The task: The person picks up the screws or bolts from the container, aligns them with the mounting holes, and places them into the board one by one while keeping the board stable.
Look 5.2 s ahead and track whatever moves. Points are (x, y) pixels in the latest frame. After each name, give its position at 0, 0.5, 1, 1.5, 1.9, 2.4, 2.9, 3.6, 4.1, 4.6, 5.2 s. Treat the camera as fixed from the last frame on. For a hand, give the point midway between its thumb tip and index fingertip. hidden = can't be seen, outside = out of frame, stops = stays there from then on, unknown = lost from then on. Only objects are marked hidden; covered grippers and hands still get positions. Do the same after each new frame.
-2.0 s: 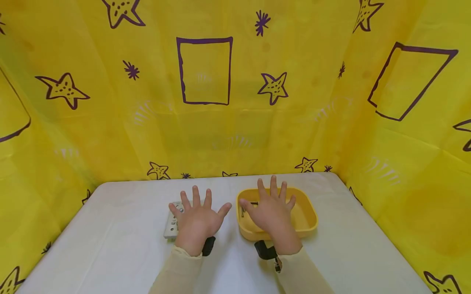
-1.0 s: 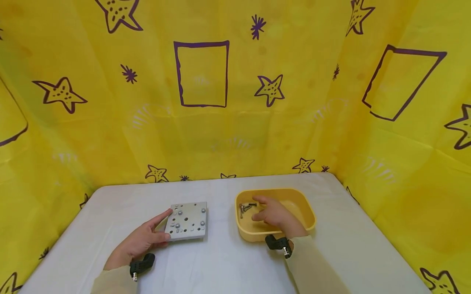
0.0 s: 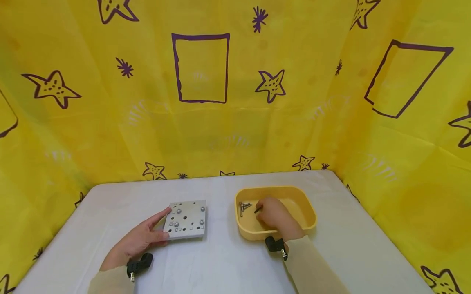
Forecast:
black bolt: (258, 210) (257, 211) (262, 197) (237, 189) (204, 212) (200, 220) (199, 223) (198, 227) stops
right hand: (255, 215) (254, 219) (254, 201) (231, 189) (199, 208) (194, 220) (193, 224) (193, 227) (217, 191) (239, 209) (240, 213)

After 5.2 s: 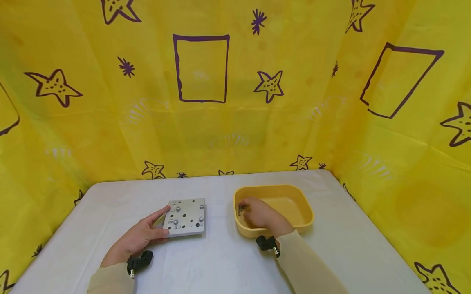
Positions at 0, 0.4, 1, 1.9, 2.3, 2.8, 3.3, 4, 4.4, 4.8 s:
large silver bolt: (244, 208) (244, 210) (244, 210) (248, 201) (238, 192) (193, 201) (185, 212) stops
right hand: (239, 211) (240, 213) (241, 216) (243, 206) (233, 188) (189, 200) (179, 212) (179, 216) (180, 207) (220, 179)

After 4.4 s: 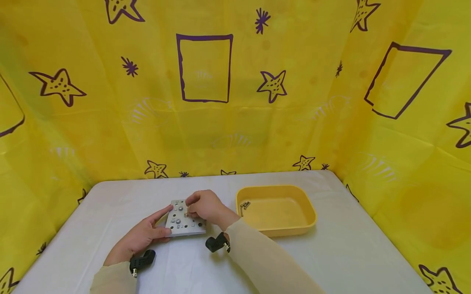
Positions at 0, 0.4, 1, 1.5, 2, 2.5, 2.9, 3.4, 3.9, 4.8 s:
small silver screw: hidden hidden hidden hidden hidden (249, 209) (249, 210) (251, 210) (255, 198) (198, 210)
right hand: (183, 207) (222, 179) (243, 213) (245, 215) (245, 216) (247, 215) (246, 215) (248, 218) (248, 203) (194, 209)

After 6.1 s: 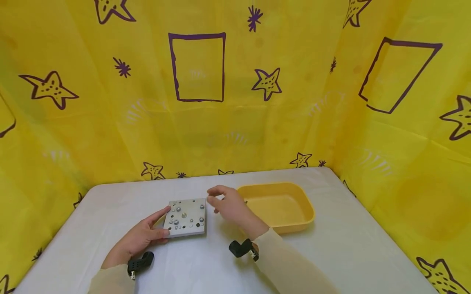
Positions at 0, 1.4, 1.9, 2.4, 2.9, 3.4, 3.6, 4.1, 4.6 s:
long thin screw: (240, 211) (240, 211) (241, 212) (243, 212) (250, 200) (242, 189) (235, 181) (199, 190) (195, 198)
right hand: (203, 197) (237, 214) (237, 217) (240, 218) (244, 206) (238, 186) (231, 179) (196, 186) (193, 194)

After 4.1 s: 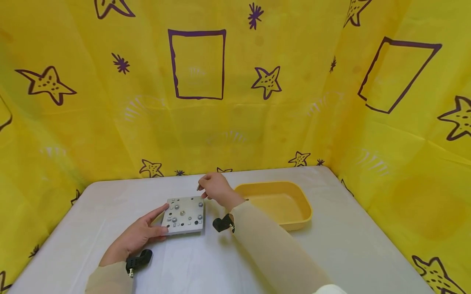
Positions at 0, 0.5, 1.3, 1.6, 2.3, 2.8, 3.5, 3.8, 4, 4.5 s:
long thin screw: (198, 188) (194, 196) (195, 193) (192, 198) stops
right hand: (195, 184) (192, 192) (190, 191) (217, 165) (247, 186) (239, 205) (243, 207) (242, 208) (241, 209) (242, 213)

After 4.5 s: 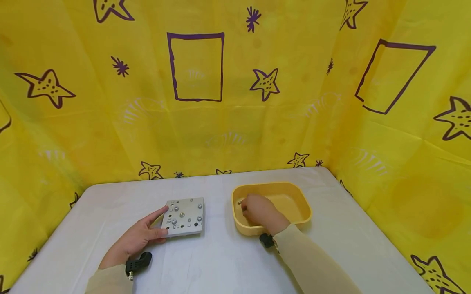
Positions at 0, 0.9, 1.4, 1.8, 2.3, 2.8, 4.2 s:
silver screw: (244, 207) (226, 190) (187, 218) (183, 223) (182, 224) stops
right hand: (241, 214) (220, 188) (181, 217) (178, 221) (176, 223) (177, 222) (238, 211)

